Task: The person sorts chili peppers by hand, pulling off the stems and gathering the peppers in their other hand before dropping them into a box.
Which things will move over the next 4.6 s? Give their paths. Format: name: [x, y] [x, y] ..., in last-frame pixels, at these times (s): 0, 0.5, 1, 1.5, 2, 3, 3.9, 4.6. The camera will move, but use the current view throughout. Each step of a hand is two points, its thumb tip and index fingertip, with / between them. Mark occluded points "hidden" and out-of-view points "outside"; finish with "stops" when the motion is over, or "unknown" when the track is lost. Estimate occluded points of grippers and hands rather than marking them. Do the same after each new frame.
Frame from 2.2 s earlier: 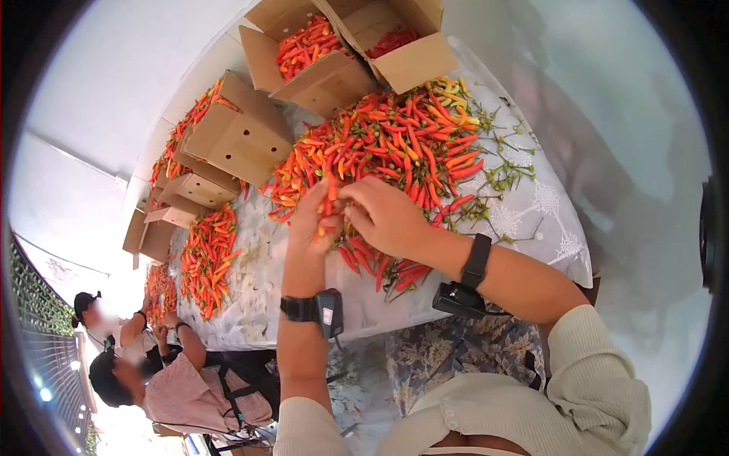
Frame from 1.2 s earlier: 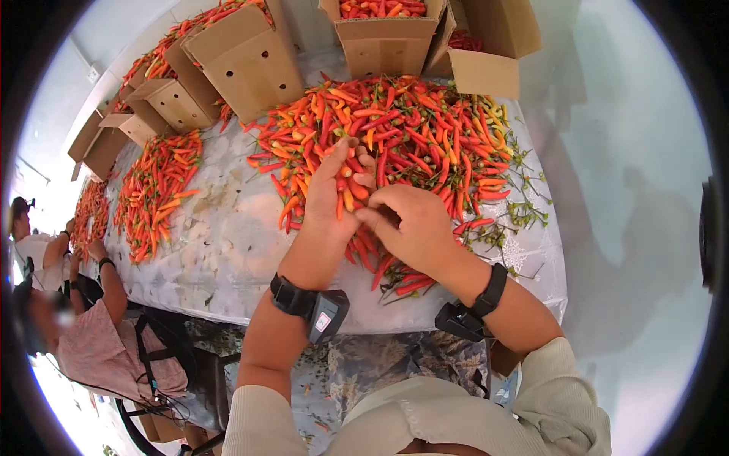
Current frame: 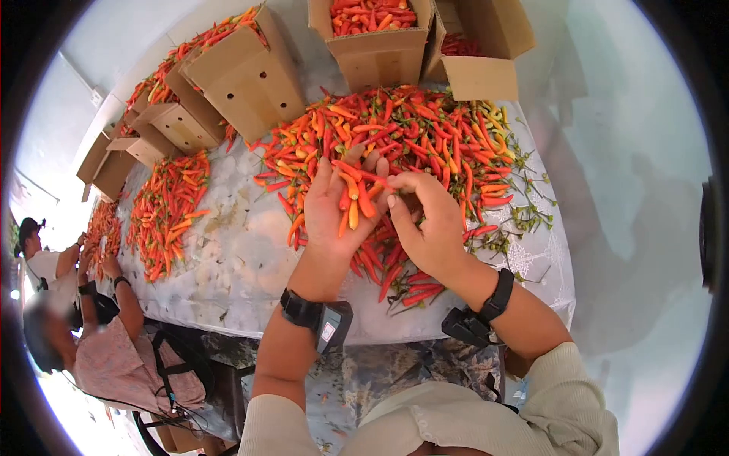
handful of orange chili peppers: [357, 195] [310, 177] hidden hidden hidden hidden hidden hidden
handful of red chili peppers: hidden hidden hidden hidden [383, 184] [372, 194] [341, 192] [383, 196]
left hand: [320, 159]/[359, 146] [276, 131]/[299, 136] unknown
right hand: [395, 199]/[396, 184] [417, 188]/[420, 174] [409, 198]/[409, 185] [405, 199]/[406, 183] [402, 190]/[403, 181] [393, 208]/[395, 201] [411, 191]/[410, 182] [395, 199]/[397, 184]

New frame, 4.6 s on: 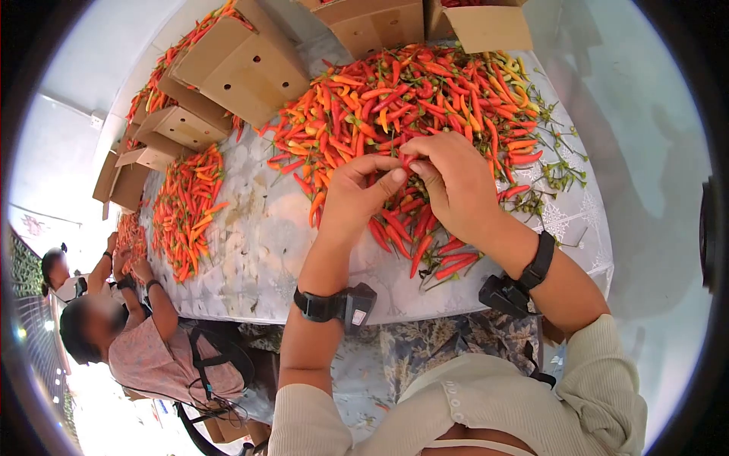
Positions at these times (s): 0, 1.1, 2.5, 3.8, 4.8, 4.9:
handful of red chili peppers: [401, 164] [367, 163] [378, 159] [370, 177] [350, 174] [355, 172]
left hand: [400, 172]/[399, 165] [369, 154]/[373, 154] [395, 155]/[396, 154] [361, 149]/[376, 151] [375, 154]/[373, 151] [388, 163]/[384, 154]
right hand: [415, 166]/[413, 149] [407, 183]/[408, 176] [406, 186]/[414, 181] [440, 151]/[441, 140] [409, 179]/[416, 163] [408, 182]/[412, 168]

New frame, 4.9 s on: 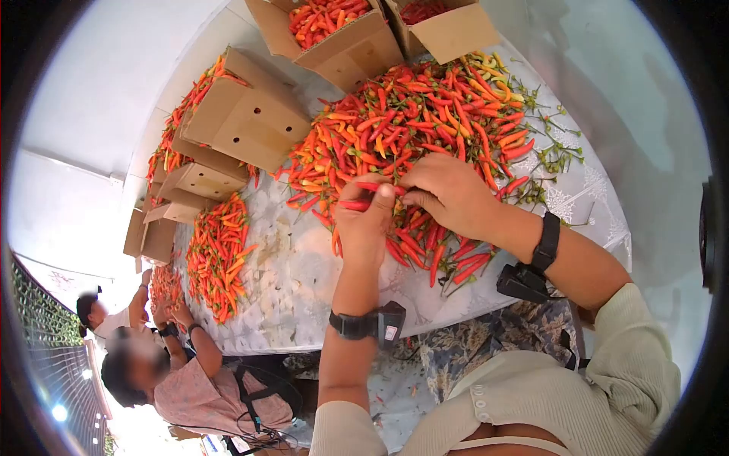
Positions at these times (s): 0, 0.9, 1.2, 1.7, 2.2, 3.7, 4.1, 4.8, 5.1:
handful of red chili peppers: [359, 199] [371, 202] [360, 197] [363, 201] [366, 202] [359, 203] [332, 208] [359, 205] [354, 203]
left hand: [386, 186]/[382, 179] [369, 183]/[372, 183] [371, 181]/[376, 186] [384, 180]/[389, 177] [387, 179]/[394, 182] [385, 187]/[384, 180] [353, 179]/[355, 184] [381, 181]/[391, 178] [376, 177]/[381, 183]
right hand: [407, 200]/[409, 186] [407, 220]/[411, 214] [446, 133]/[438, 118] [438, 137]/[440, 132] [414, 186]/[414, 180] [411, 187]/[411, 180] [429, 155]/[438, 146] [414, 183]/[414, 168] [407, 196]/[409, 184]

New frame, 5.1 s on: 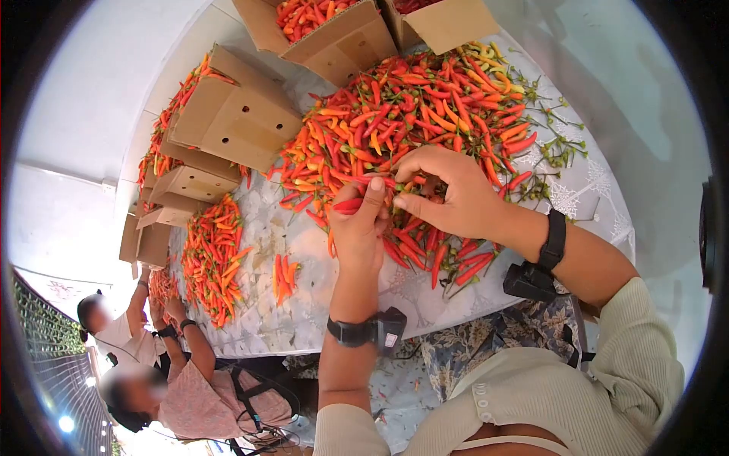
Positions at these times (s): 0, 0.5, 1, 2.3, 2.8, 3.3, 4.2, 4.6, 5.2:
handful of red chili peppers: [350, 205] [361, 204] [362, 206] [359, 205] [357, 206] [357, 209] [383, 214] [356, 200] [340, 199]
single orange-red chili pepper: hidden hidden hidden [370, 187] [370, 192] [375, 195] [394, 202] [452, 138] outside
left hand: [373, 177]/[377, 183] [385, 181]/[385, 179] [355, 180]/[362, 182] [390, 186]/[385, 178] [380, 191]/[389, 189] [374, 192]/[389, 196] [411, 209]/[404, 196] [377, 182]/[383, 187] [350, 178]/[363, 187]
right hand: [406, 197]/[408, 184] [404, 204]/[418, 198] [406, 219]/[400, 210] [405, 198]/[413, 189] [406, 204]/[411, 197] [408, 214]/[410, 210] [407, 214]/[407, 196] [454, 145]/[461, 128] [298, 9]/outside

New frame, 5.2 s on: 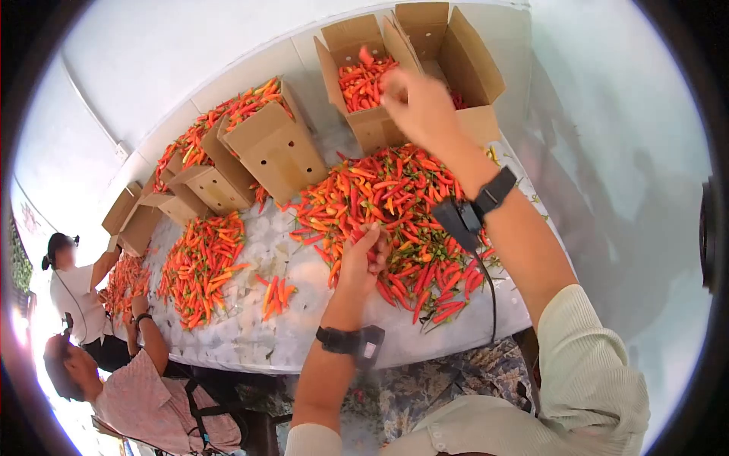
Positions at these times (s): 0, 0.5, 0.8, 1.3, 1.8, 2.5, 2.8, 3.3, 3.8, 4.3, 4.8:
handful of red chili peppers: [360, 236] [361, 239] [372, 237] [378, 236] [375, 240] [368, 234] [373, 237] [375, 235] stops
left hand: [372, 222]/[379, 231] [380, 226]/[386, 229] [395, 227]/[393, 223] [395, 227]/[395, 229] [369, 221]/[378, 225] [385, 224]/[390, 230] [401, 232]/[397, 227] [399, 229]/[395, 229] [395, 231]/[398, 232] [395, 236]/[398, 238] [391, 241]/[396, 244]
right hand: [387, 92]/[391, 85] [413, 189]/[412, 178] [405, 237]/[405, 231] [410, 246]/[417, 242] [409, 246]/[405, 235] [441, 211]/[441, 202] [421, 224]/[420, 213] [410, 241]/[418, 237] [408, 249]/[414, 239] [410, 251]/[413, 244] [410, 258]/[412, 251]

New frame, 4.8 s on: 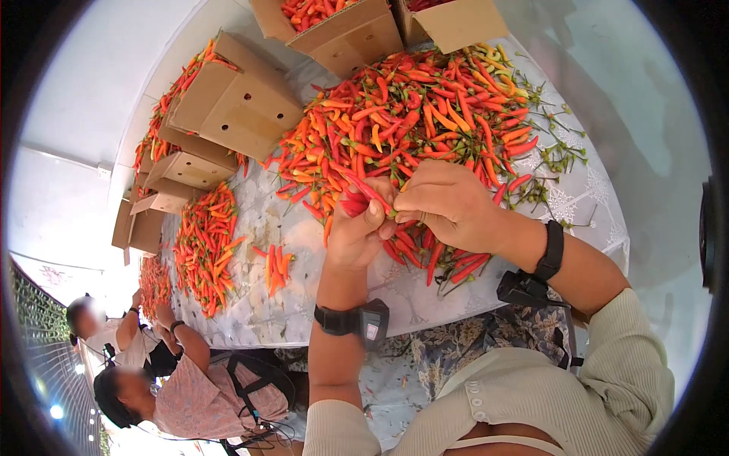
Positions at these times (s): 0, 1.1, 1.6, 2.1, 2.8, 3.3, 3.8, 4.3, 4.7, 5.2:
handful of red chili peppers: [357, 201] [354, 193] [357, 191] [353, 189] [359, 189] [361, 188] [379, 194] [376, 196] [375, 197] [384, 207]
left hand: [372, 202]/[385, 198] [375, 190]/[377, 182] [388, 181]/[381, 175] [366, 186]/[376, 180] [325, 172]/[361, 147] [316, 171]/[367, 141] [332, 171]/[393, 143] [330, 172]/[387, 142] [327, 172]/[391, 142] [336, 173]/[399, 143]
right hand: [405, 218]/[405, 210] [403, 210]/[406, 204] [403, 196]/[409, 188] [407, 198]/[400, 192] [414, 179]/[416, 171] [422, 166]/[416, 156] [410, 184]/[405, 167] [404, 187]/[398, 175] [405, 187]/[397, 167] [392, 224]/[376, 187]

